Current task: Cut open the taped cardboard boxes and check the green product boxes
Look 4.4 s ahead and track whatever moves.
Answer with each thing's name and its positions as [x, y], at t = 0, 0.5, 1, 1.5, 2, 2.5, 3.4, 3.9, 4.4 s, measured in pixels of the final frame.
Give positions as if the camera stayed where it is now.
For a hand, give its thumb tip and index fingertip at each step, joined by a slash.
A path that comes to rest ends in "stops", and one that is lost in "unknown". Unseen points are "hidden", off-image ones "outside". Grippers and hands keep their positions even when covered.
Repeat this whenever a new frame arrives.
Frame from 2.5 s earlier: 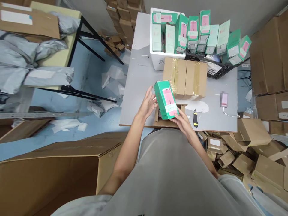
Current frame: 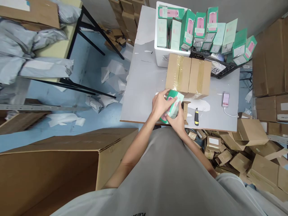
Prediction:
green product box with pink bottle picture: [172, 105] [174, 105] [172, 100] [173, 101] [176, 102] [173, 100] [189, 95] [209, 66] [218, 33]
left hand: [177, 98]/[172, 90] [173, 100]/[169, 93] [170, 98]/[164, 90] [173, 107]/[168, 99] [173, 114]/[170, 105] [167, 110]/[164, 98] [192, 106]/[188, 94] [218, 74]/[211, 68] [222, 57]/[216, 54]
right hand: [165, 114]/[179, 100] [174, 110]/[179, 96] [172, 111]/[179, 99] [175, 111]/[176, 101] [176, 109]/[175, 102] [180, 108]/[181, 101] [195, 107]/[196, 98] [224, 76]/[219, 70] [226, 37]/[223, 39]

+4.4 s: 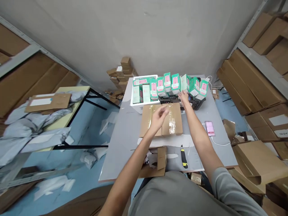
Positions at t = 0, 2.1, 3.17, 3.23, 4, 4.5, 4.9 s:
small open cardboard box: [152, 161] outside outside outside hidden hidden hidden
taped cardboard box with white label: [172, 119] [172, 119] [172, 119] [172, 119] [175, 120] [178, 144] [161, 161]
left hand: [168, 109]/[167, 105] outside [147, 157]/[149, 150] [144, 154]/[146, 147] [175, 139]/[171, 131] [166, 162]/[165, 152] [138, 164]/[142, 157]
right hand: [179, 87]/[180, 87] outside [178, 147]/[180, 141] [173, 143]/[177, 137] [179, 130]/[185, 126] [183, 166]/[188, 160] [145, 195]/[151, 190]

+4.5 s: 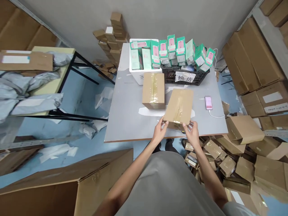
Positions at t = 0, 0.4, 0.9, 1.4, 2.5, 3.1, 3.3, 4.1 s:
taped cardboard box with white label: [179, 108] [163, 123] [161, 124] [151, 125] [152, 126] [151, 127] [151, 124] [149, 125]
left hand: [168, 121]/[166, 115] [140, 124]/[144, 119] [142, 138]/[142, 131] [137, 139]/[134, 133] [133, 143]/[135, 137] [127, 131]/[128, 130] [126, 128]/[129, 127] [128, 136]/[130, 132]
right hand: [183, 124]/[188, 122] [150, 144]/[154, 143] [176, 131]/[180, 125] [161, 137]/[164, 130] [163, 140]/[166, 134] [165, 128]/[169, 123] [166, 126]/[169, 121] [164, 133]/[164, 128]

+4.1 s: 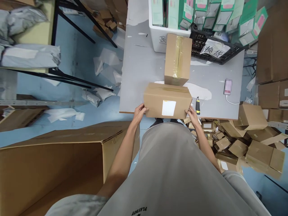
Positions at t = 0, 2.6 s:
taped cardboard box with white label: [167, 101] [176, 99]
left hand: [148, 108]/[149, 105] [169, 105]/[171, 100]
right hand: [186, 110]/[184, 105] [197, 104]/[194, 104]

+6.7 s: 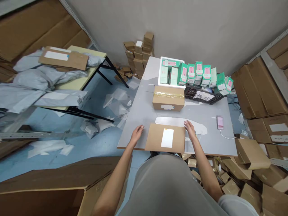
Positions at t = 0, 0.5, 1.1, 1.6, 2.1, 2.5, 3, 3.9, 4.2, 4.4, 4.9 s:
taped cardboard box with white label: [166, 138] [169, 132] [167, 136] [167, 136] [165, 136] [165, 136] [164, 136] [166, 136] [166, 136] [166, 136] [159, 137]
black and yellow utility knife: hidden [196, 141] [197, 135] [197, 135] [166, 136] [157, 137] [155, 136] [189, 136] [189, 136] [189, 136] [195, 133]
left hand: [145, 125]/[145, 125] [145, 135]/[150, 134] [151, 137]/[147, 131] [155, 139]/[153, 132] [151, 141]/[152, 132] [151, 142]/[153, 131] [151, 142]/[153, 131] [153, 137]/[151, 131] [156, 130]/[151, 130] [156, 130]/[151, 130] [142, 129]/[138, 130]
right hand: [185, 122]/[184, 120] [184, 142]/[184, 136] [193, 136]/[195, 133] [195, 137]/[196, 133] [164, 137]/[164, 132] [157, 139]/[155, 135] [156, 137]/[154, 135] [193, 136]/[188, 135] [195, 136]/[188, 135] [194, 136]/[188, 135] [189, 134]/[191, 135]

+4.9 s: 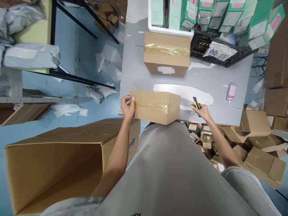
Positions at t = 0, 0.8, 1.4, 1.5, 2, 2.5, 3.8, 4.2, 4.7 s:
taped cardboard box with white label: [155, 107] [172, 105] [168, 104] [167, 103] [166, 103] stops
black and yellow utility knife: [197, 104] [195, 102] [158, 114] [156, 114] [154, 114] [155, 117] [185, 114] stops
left hand: [133, 97]/[131, 98] [157, 101]/[156, 96] [152, 96]/[153, 92] [152, 96]/[153, 92] [152, 96]/[153, 93] [152, 96]/[154, 93] [182, 109]/[183, 105] stops
right hand: [190, 106]/[192, 107] [184, 103]/[189, 106] [157, 118]/[159, 108] [155, 118]/[155, 108] [153, 120]/[158, 109] [157, 136]/[156, 122] [184, 120]/[186, 110] [183, 121]/[186, 111] [182, 126]/[183, 113]

